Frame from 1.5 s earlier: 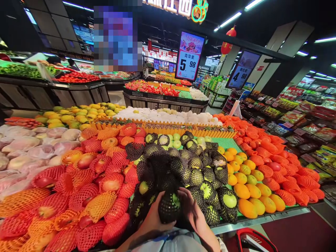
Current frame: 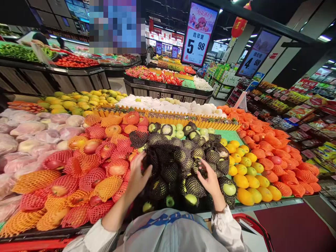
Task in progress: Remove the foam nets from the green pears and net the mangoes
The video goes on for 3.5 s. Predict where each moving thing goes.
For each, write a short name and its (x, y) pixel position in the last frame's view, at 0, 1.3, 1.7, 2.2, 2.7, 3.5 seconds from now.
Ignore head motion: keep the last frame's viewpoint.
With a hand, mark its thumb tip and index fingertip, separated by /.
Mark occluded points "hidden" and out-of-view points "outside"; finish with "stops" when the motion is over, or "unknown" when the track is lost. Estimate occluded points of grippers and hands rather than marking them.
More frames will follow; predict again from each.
black foam net sleeve: (151, 161) (173, 192) (174, 197) (173, 193) (170, 191) (175, 192)
left hand: (151, 165)/(148, 155) (166, 186)/(164, 188) (171, 202)/(173, 195) (169, 199)/(167, 196) (165, 185)/(166, 186) (166, 181)/(167, 183)

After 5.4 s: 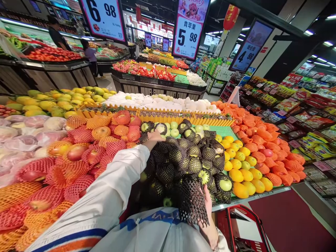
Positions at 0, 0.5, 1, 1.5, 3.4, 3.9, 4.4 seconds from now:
black foam net sleeve: hidden hidden (191, 189) (190, 185) (184, 203) (180, 206) (179, 202)
round green fruit: hidden hidden hidden (176, 135) (182, 195) (177, 195) (177, 203)
left hand: (167, 141)/(156, 131) (165, 129)/(155, 126) (177, 133)/(176, 130) (177, 137)/(176, 132) (178, 188)/(187, 183) (168, 193)/(183, 199) (168, 189)/(182, 193)

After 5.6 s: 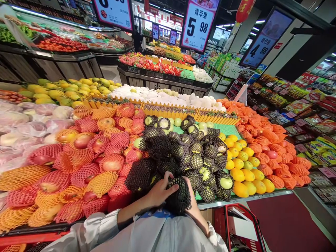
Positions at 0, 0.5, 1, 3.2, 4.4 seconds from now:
black foam net sleeve: (178, 195) (180, 183) (181, 190) (196, 162) (196, 162)
round green fruit: (178, 194) (183, 188) (182, 192) (196, 163) (196, 163)
left hand: (178, 185)/(173, 181) (171, 171)/(172, 168) (170, 186)/(183, 177) unknown
right hand: (175, 198)/(180, 177) (181, 198)/(184, 175) (179, 200)/(184, 172) (190, 168)/(197, 161) (191, 167)/(199, 160)

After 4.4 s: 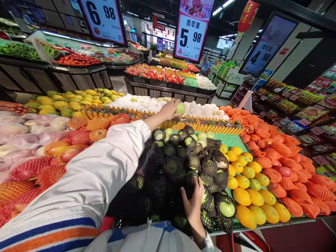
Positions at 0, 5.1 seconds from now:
round green fruit: (180, 109) (167, 226)
left hand: (180, 117)/(179, 103) (159, 217)/(163, 207)

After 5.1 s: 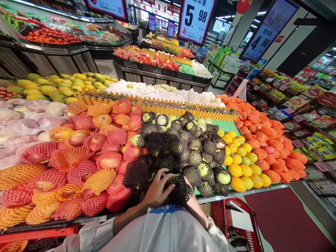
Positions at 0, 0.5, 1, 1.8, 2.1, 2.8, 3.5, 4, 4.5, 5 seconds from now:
round green fruit: (179, 190) (176, 198) (189, 197) (212, 184) (207, 169) (184, 125) (182, 128) stops
black foam net sleeve: (178, 190) (175, 198) (186, 199) (211, 187) (207, 171) (184, 125) (181, 127) stops
black foam net sleeve: hidden hidden hidden (150, 140) (150, 140) (150, 140) (150, 140) (147, 145) (209, 180) (207, 181)
left hand: (172, 184)/(173, 178) (166, 177)/(166, 182) (179, 192)/(183, 184) (214, 193)/(207, 172) (211, 179)/(198, 159) (187, 129)/(176, 121) (164, 129)/(148, 128) (155, 149)/(148, 150) (212, 177)/(210, 178) (208, 173)/(206, 176)

